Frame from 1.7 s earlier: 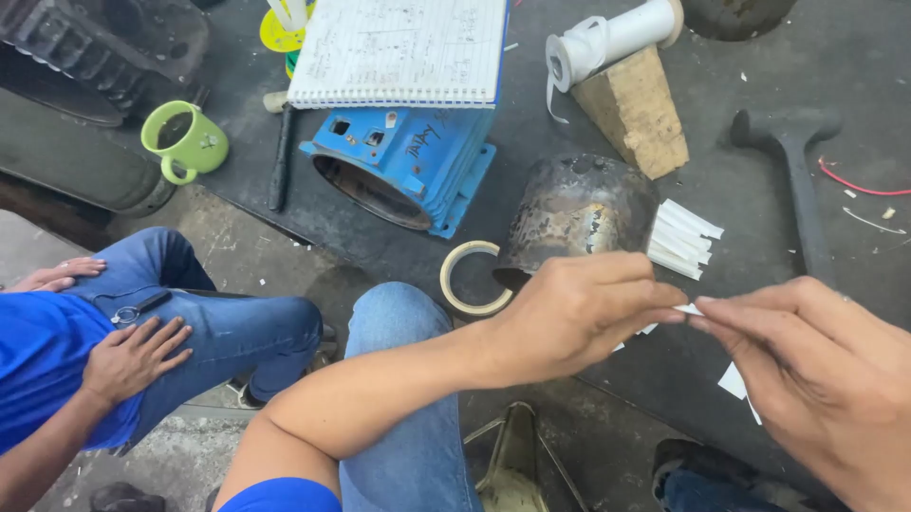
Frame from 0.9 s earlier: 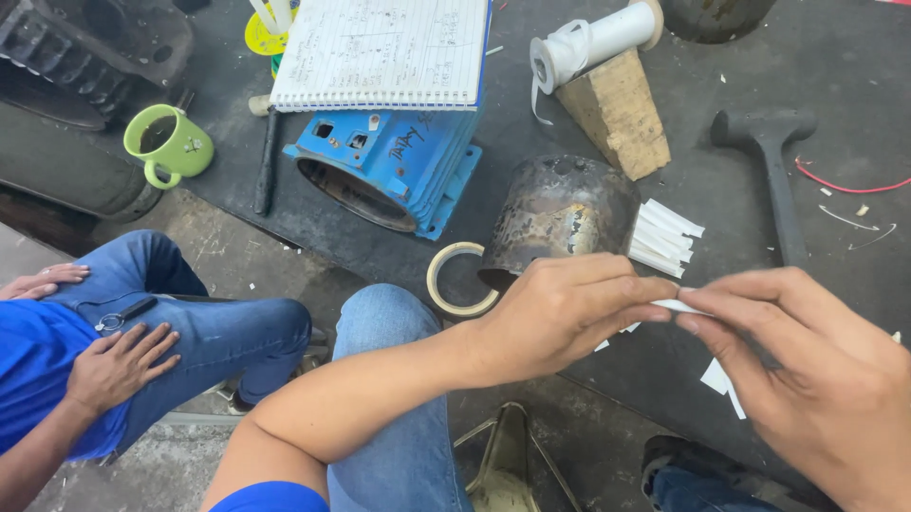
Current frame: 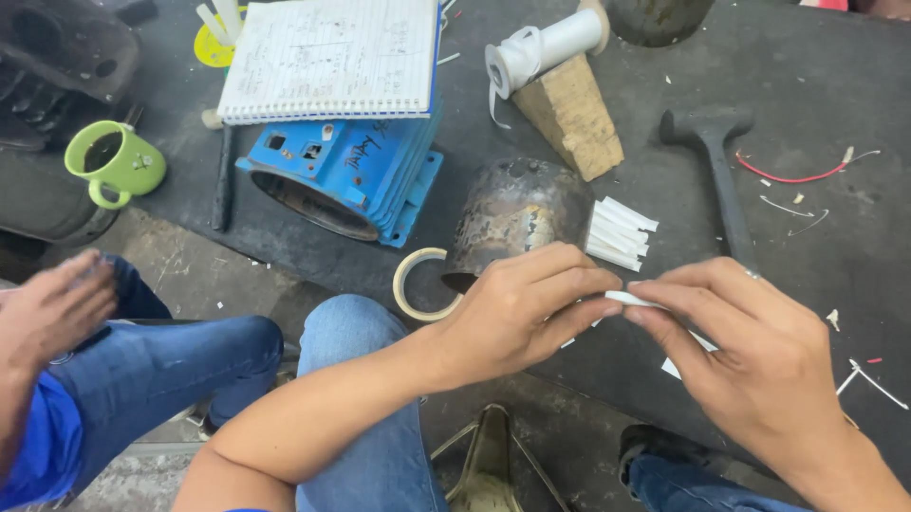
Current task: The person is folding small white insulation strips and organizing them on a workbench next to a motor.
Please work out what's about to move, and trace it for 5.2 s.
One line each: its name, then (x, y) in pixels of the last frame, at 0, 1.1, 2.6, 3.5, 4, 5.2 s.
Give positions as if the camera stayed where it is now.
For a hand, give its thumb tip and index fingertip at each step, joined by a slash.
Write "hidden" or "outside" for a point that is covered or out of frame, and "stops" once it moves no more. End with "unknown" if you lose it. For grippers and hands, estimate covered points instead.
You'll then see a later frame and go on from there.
white insulation strip: hidden (594, 315) (629, 264) (625, 278) (626, 300) (625, 308)
left hand: (614, 310)/(619, 286) (572, 235)/(575, 219) (607, 270)/(600, 266) (614, 290)/(598, 279) (612, 296)/(614, 300) (607, 302)/(610, 301)
right hand: (634, 305)/(637, 292) (624, 327)/(617, 299) (619, 281)/(642, 254) (628, 287)/(635, 276) (622, 304)/(625, 306) (637, 315)/(630, 299)

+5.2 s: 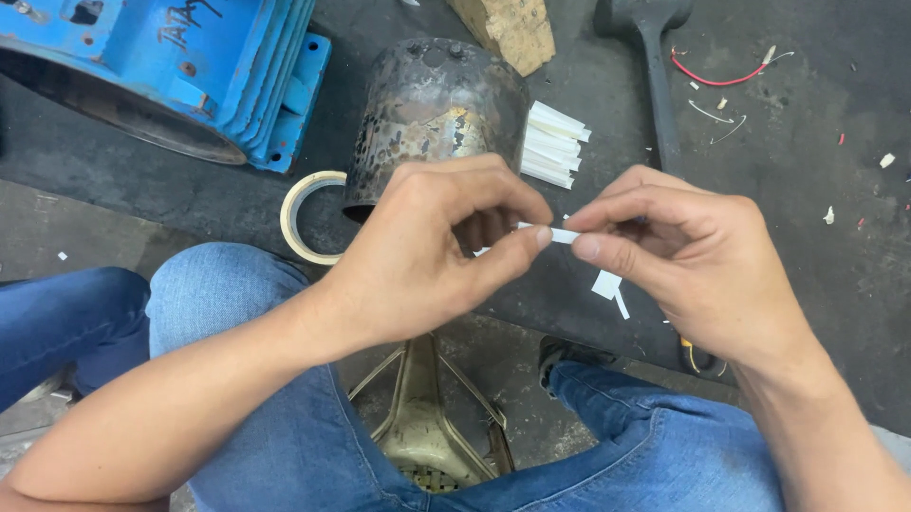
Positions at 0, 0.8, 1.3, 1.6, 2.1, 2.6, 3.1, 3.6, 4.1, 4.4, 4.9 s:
white insulation strip: (558, 235) (552, 243) (562, 252) (565, 229) (554, 240) (568, 230) (600, 216) (607, 215) (568, 226) (577, 231) (558, 230)
left hand: (550, 235)/(554, 234) (547, 245)/(542, 240) (557, 253)/(553, 257) (550, 236)/(555, 218) (542, 227)/(541, 232) (551, 227)/(545, 230) (548, 212)/(558, 210) (573, 240)/(576, 188) (563, 235)/(571, 214) (563, 249)/(576, 214) (546, 237)/(563, 222)
right hand: (577, 245)/(569, 227) (566, 250)/(560, 240) (566, 255)/(574, 255) (597, 231)/(606, 244) (558, 242)/(566, 248) (577, 240)/(570, 218) (609, 259)/(626, 174) (626, 228)/(625, 207) (585, 235)/(573, 207) (577, 249)/(582, 218) (558, 230)/(561, 215)

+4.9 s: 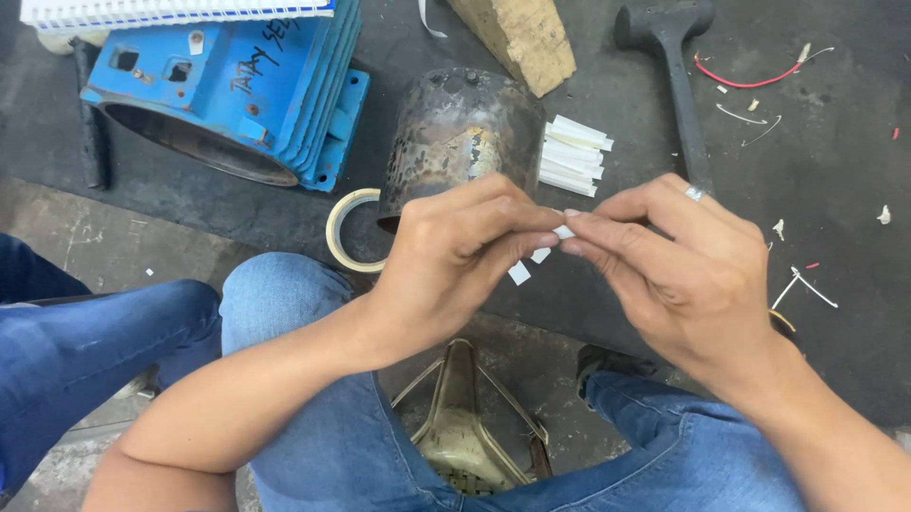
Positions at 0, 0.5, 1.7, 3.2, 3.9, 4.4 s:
white insulation strip: (564, 232) (574, 224) (573, 236) (574, 225) (575, 154) hidden
left hand: (551, 238)/(565, 224) (562, 245)/(566, 203) (558, 246)/(563, 220) (551, 228)/(541, 214) (525, 193)/(528, 143) (529, 195)/(534, 165)
right hand: (567, 232)/(568, 218) (581, 223)/(587, 210) (582, 228)/(577, 222) (591, 233)/(590, 210) (606, 169)/(615, 139) (530, 272)/(546, 227)

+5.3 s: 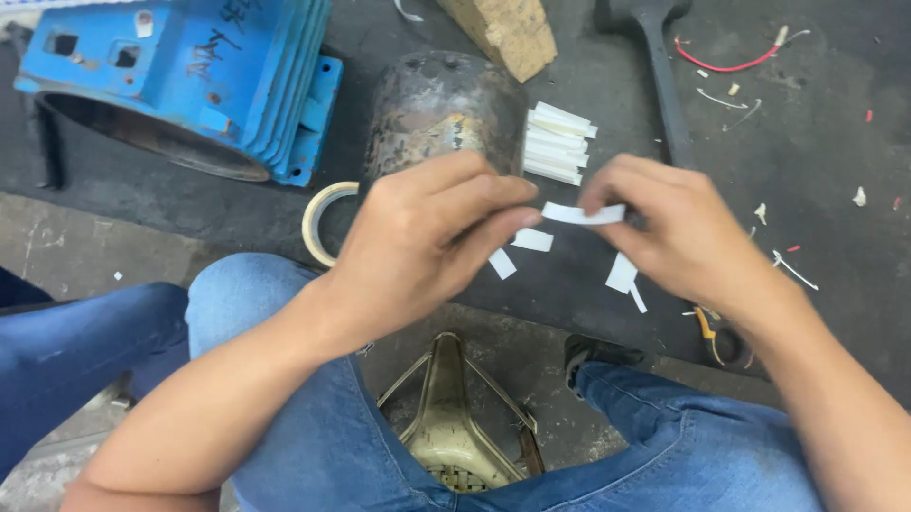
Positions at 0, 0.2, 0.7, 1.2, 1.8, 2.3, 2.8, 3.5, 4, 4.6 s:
white insulation strip: (584, 215) (576, 248) (588, 225) (563, 221) (553, 223) (563, 240) (575, 244) (574, 238) (566, 234) (551, 239)
left hand: (534, 217)/(530, 193) (564, 281)/(559, 236) (556, 257)/(555, 229) (558, 231)/(578, 230) (547, 230)/(547, 219) (549, 228)/(546, 235) (554, 243)/(547, 250) (556, 242)/(552, 237) stops
right hand: (593, 220)/(591, 216) (585, 255)/(597, 250) (594, 216)/(570, 196) (575, 226)/(579, 191) (562, 226)/(560, 214) (554, 238)/(555, 241) (558, 243)/(564, 257) (571, 242)/(558, 236) (558, 238)/(554, 240) (555, 248)/(555, 238)

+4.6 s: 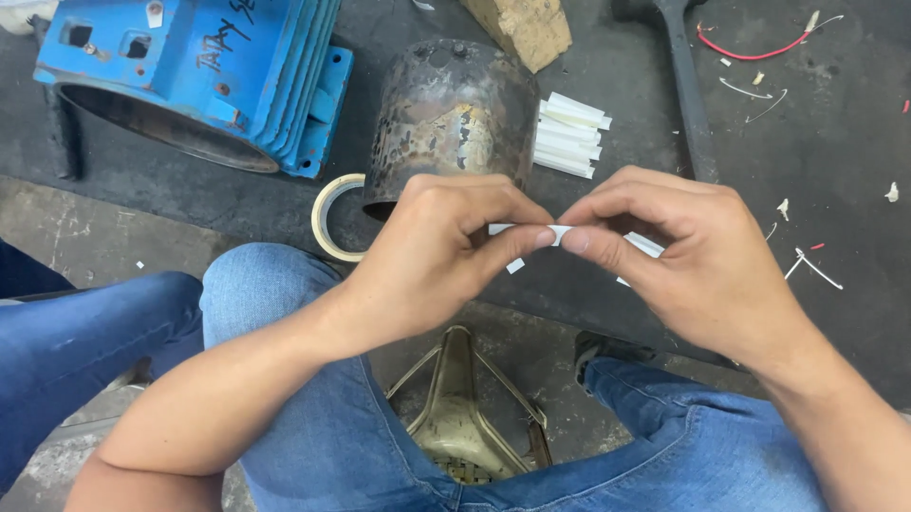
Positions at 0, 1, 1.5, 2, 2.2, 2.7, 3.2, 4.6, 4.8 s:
white insulation strip: (552, 233) (538, 228) (565, 209) (575, 229) (584, 220) (593, 216) (660, 182) (566, 227) (572, 211)
left hand: (559, 240)/(558, 234) (558, 232)/(555, 230) (561, 234)/(568, 205) (556, 241)/(557, 244) (563, 241)/(570, 223) (542, 209)/(549, 217) (543, 212)/(553, 168) (547, 237)/(562, 216) (556, 237)/(565, 190)
right hand: (561, 242)/(562, 232) (580, 224)/(582, 220) (609, 191)/(617, 204) (579, 216)/(595, 229) (585, 208)/(599, 222) (588, 234)/(598, 193) (635, 195)/(644, 187) (574, 215)/(578, 217) (582, 215)/(590, 190)

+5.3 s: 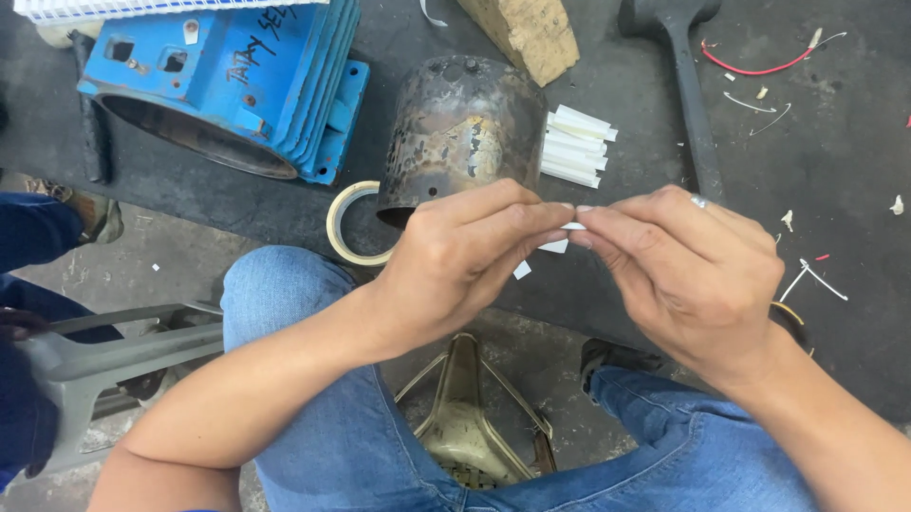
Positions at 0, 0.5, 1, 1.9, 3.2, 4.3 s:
left hand: (554, 234)/(571, 211) (547, 225)/(569, 182) (563, 234)/(568, 214) (571, 244)/(568, 194) (519, 184)/(520, 136) (543, 204)/(544, 168)
right hand: (577, 224)/(586, 214) (600, 223)/(606, 203) (584, 223)/(587, 211) (603, 216)/(611, 209) (594, 234)/(588, 206) (571, 247)/(581, 238)

